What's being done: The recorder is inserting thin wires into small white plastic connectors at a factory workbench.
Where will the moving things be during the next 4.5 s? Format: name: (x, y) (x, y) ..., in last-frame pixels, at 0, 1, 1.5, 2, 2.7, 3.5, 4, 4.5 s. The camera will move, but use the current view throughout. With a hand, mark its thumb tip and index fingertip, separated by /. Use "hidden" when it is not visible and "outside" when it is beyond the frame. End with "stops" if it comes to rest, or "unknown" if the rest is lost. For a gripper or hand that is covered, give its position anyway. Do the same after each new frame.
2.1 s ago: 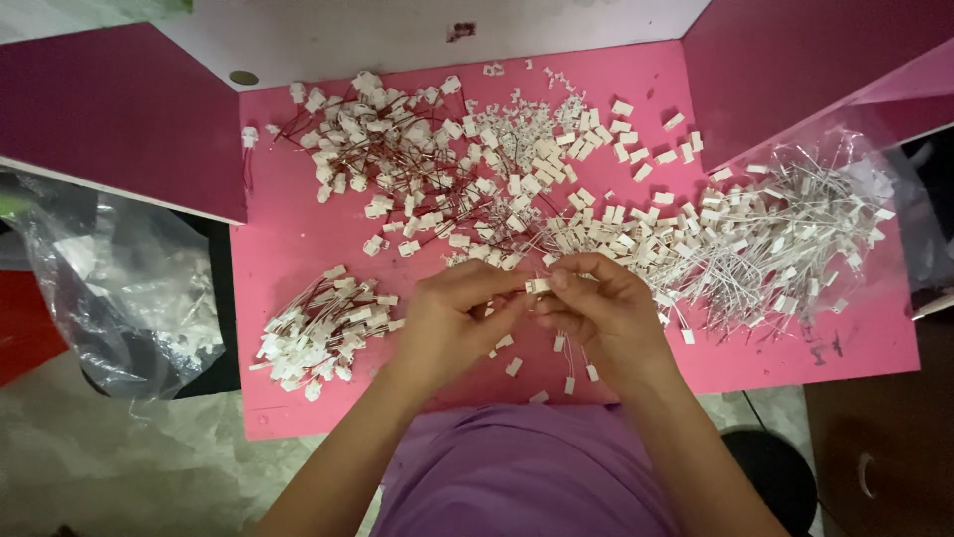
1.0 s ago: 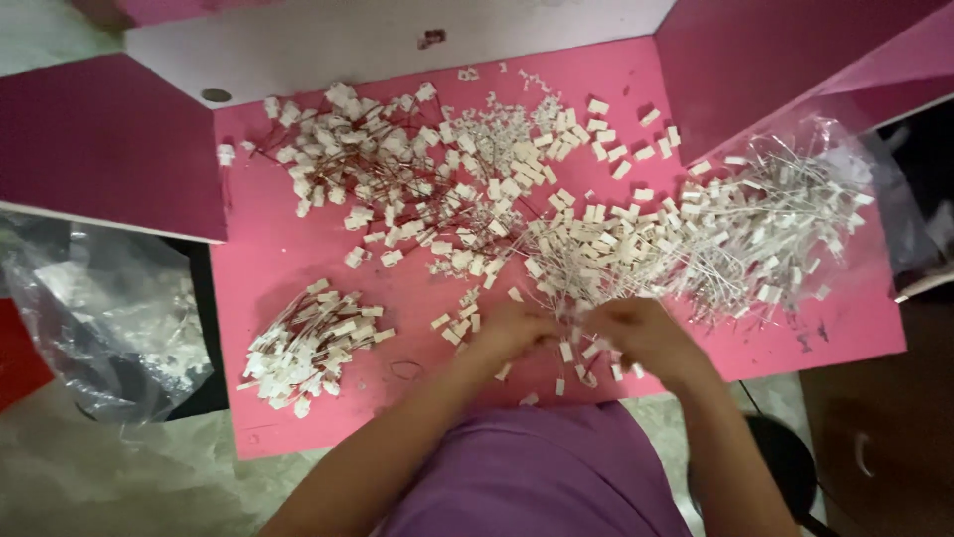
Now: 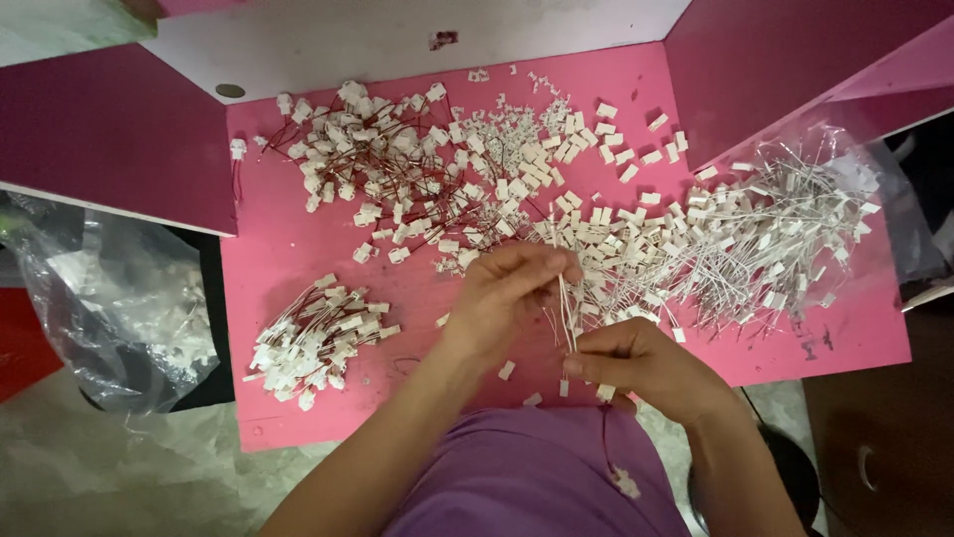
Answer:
white connector with red wires: (605, 394) (626, 323) (618, 328) (615, 326) (603, 329) (568, 292) (563, 307) (555, 291)
white wire pair with plug: (566, 310) (565, 347) (521, 361) (564, 306) (567, 311) (551, 307) (547, 313) (546, 299)
left hand: (550, 260)/(562, 262) (560, 304)/(566, 300) (558, 311)/(568, 315) (562, 321)/(562, 318) (561, 333)/(559, 334) (539, 321)/(532, 330) (532, 323)/(521, 335) (545, 310)/(545, 318)
right hand: (572, 366)/(566, 377) (607, 275)/(599, 279) (603, 281)/(597, 276) (602, 283)/(594, 279) (582, 290)/(568, 289) (592, 281)/(577, 265) (582, 297)/(565, 282) (575, 289)/(562, 276)

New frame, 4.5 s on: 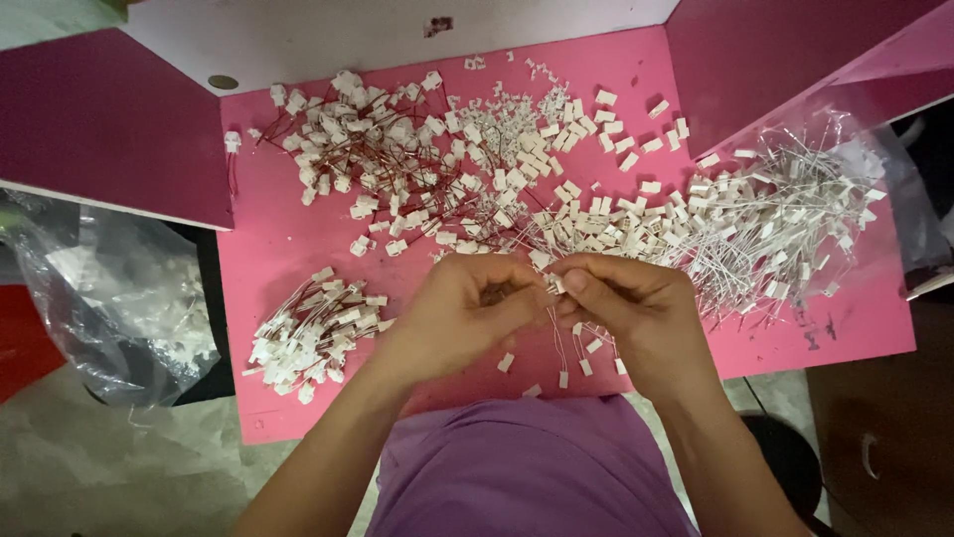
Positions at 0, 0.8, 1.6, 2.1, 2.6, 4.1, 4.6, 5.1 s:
white connector with red wires: (552, 282) (536, 283) (557, 299) (516, 303) (531, 296) (354, 245) (337, 259) (337, 259)
white wire pair with plug: (543, 289) hidden (516, 321) (498, 312) hidden hidden hidden hidden
red wire pair with white plug: hidden hidden hidden hidden hidden hidden (488, 228) (501, 195)
left hand: (541, 301)/(542, 309) (528, 293)/(524, 300) (467, 294)/(463, 287) (518, 280)/(525, 272) (522, 285)/(533, 261) (389, 263)/(387, 278) (488, 244)/(474, 234) (471, 197)/(481, 204)
right hand: (573, 279)/(559, 266) (557, 280)/(544, 269) (572, 282)/(562, 282) (531, 286)/(522, 294) (551, 276)/(532, 279) (489, 290)/(489, 275) (476, 308)/(468, 293) (482, 304)/(486, 294)

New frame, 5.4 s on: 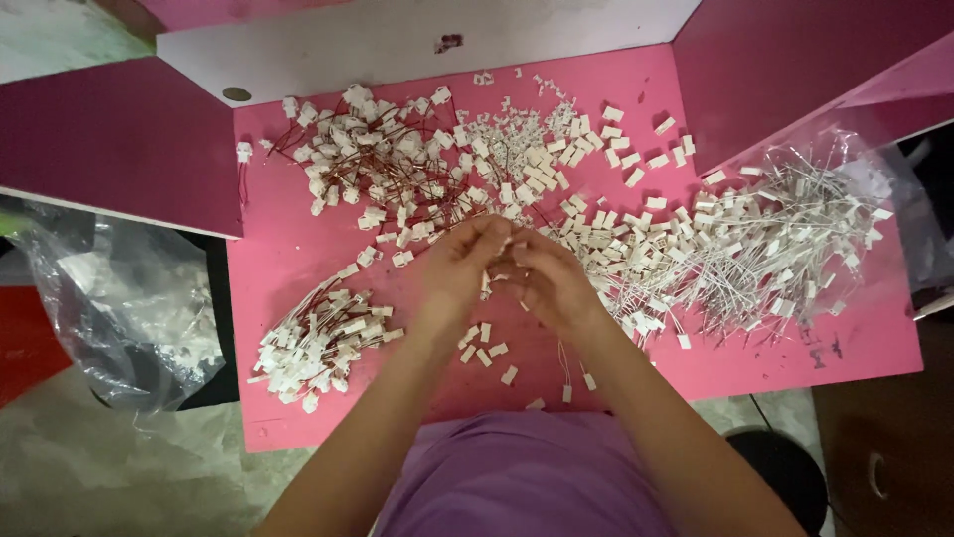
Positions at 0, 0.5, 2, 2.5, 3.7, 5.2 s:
red wire pair with white plug: (504, 245) (508, 272) (520, 263) (527, 293) stops
small white connector housing: hidden hidden (554, 261) (560, 276) (553, 284) (551, 286)
left hand: (501, 228)/(511, 227) (500, 241)/(515, 240) (505, 261)/(509, 263) (513, 299)/(511, 307) (516, 301)/(513, 307) (525, 292)/(518, 297)
right hand: (519, 252)/(498, 239) (520, 264)/(510, 280) (574, 233)/(543, 218) (557, 289)/(544, 263) (555, 296)/(542, 279) (549, 298)/(543, 275)

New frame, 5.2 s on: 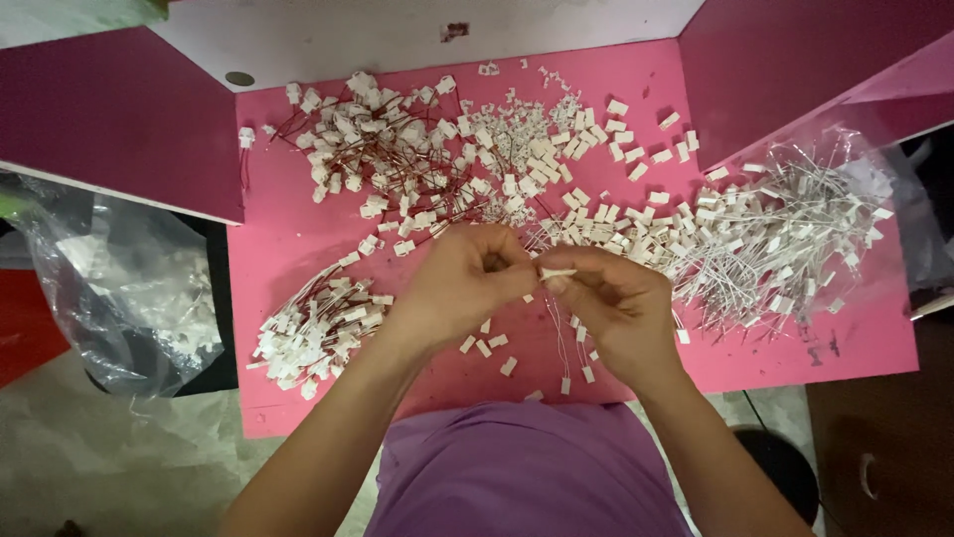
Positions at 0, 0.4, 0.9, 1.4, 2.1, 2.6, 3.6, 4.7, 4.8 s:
red wire pair with white plug: (538, 274) (528, 291) (520, 315) (495, 333) (504, 277) (501, 269) (526, 273) hidden hidden
small white connector housing: (558, 273) (581, 264) (552, 290) (522, 307) (533, 265) (531, 268) (539, 269) (539, 285) (543, 288)
left hand: (531, 278)/(524, 284) (473, 268)/(474, 265) (465, 290)/(462, 280) (503, 283)/(521, 269) (519, 276)/(521, 261) (526, 274)/(518, 269) (524, 286)/(522, 262) (532, 306)/(528, 285) (539, 304)/(534, 278)
right hand: (555, 285)/(549, 262) (592, 264)/(580, 258) (553, 274)/(545, 281) (524, 288)/(512, 297) (547, 267)/(532, 268) (540, 269)/(528, 262) (563, 259)/(559, 259) (551, 282)/(547, 280) (558, 279)/(554, 278)

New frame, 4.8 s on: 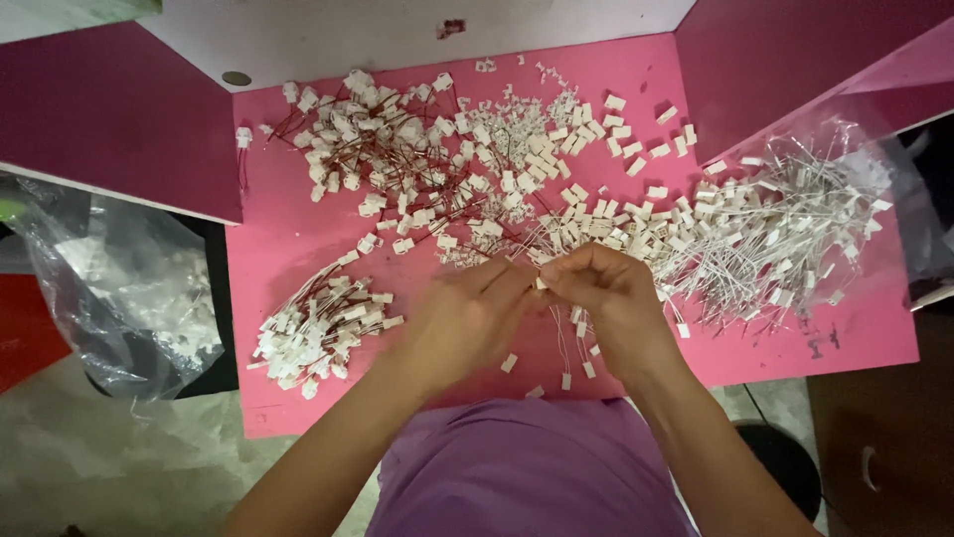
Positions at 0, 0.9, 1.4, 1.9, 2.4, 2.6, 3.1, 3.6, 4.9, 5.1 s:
red wire pair with white plug: hidden (576, 377) (561, 392) (564, 321) (569, 321) (563, 328) (549, 321) (550, 289) (551, 318) (534, 320)
small white connector housing: (541, 282) (592, 346) (575, 348) (597, 284) (601, 288) (599, 290) (584, 288) (571, 275) (567, 294) (555, 301)
white wire pair with plug: hidden (578, 293) (534, 274) (518, 337) (551, 275) (553, 281) (557, 282) (550, 283) (528, 325) (516, 338)
left hand: (537, 297)/(531, 271) (549, 327)/(572, 301) (520, 239)/(535, 236) (554, 292)/(559, 295) (542, 285)/(559, 290) (532, 283)/(547, 279) (539, 282)/(553, 295) (528, 292)/(534, 305) (476, 295)/(463, 291) (473, 291)/(464, 283)
right hand: (556, 273)/(551, 271) (574, 334)/(565, 336) (554, 316)/(542, 326) (588, 249)/(577, 238) (588, 253)/(578, 247) (590, 256)/(579, 251) (575, 255)/(567, 251) (575, 247)/(564, 255) (572, 273)/(563, 277) (551, 283)/(549, 297)

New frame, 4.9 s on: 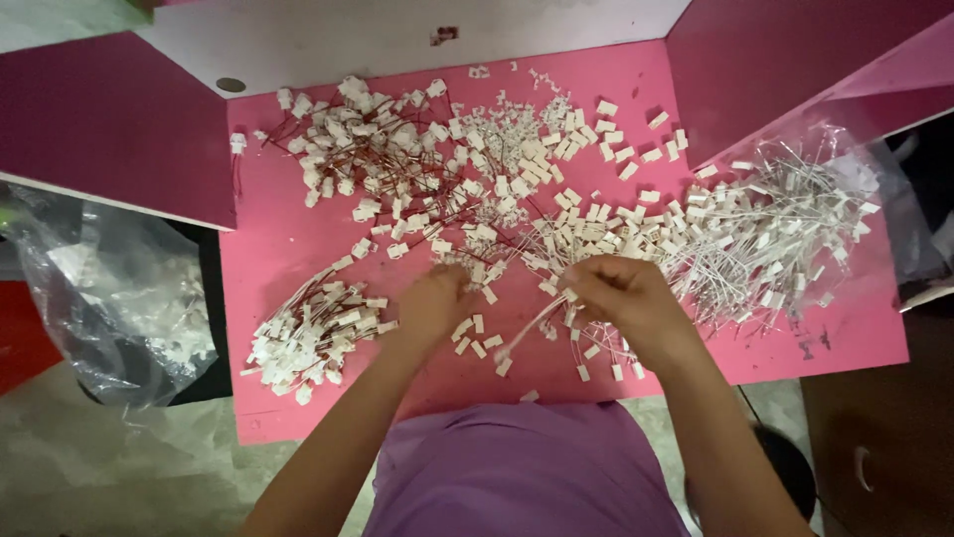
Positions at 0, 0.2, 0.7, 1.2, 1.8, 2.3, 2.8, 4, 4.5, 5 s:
red wire pair with white plug: (553, 319) (536, 322) (510, 296) hidden hidden hidden hidden hidden hidden hidden
small white connector housing: (569, 295) (557, 303) (529, 286) (545, 268) (545, 265) (536, 273) hidden hidden hidden hidden
white wire pair with plug: (531, 327) (518, 340) (505, 299) hidden hidden hidden hidden hidden hidden hidden
red wire pair with white plug: hidden hidden hidden hidden hidden hidden hidden (482, 265) (525, 268) (517, 275)
small white connector housing: hidden hidden hidden hidden hidden hidden hidden (523, 301) (545, 295) hidden
left hand: (478, 297)/(465, 293) (475, 294)/(466, 285) (508, 273)/(514, 260) (532, 285)/(539, 254) (529, 278)/(527, 250) (523, 281)/(531, 257) (335, 282)/(327, 270) (488, 272)/(470, 268) (529, 288)/(516, 274) (534, 270)/(543, 270)
right hand: (575, 275)/(565, 279) (553, 284)/(551, 299) (528, 272)/(515, 273) (552, 253)/(546, 248) (564, 247)/(563, 256) (557, 252)/(553, 260) (559, 282)/(559, 281) (519, 299)/(516, 296) (541, 261)/(532, 284) (544, 295)/(536, 305)

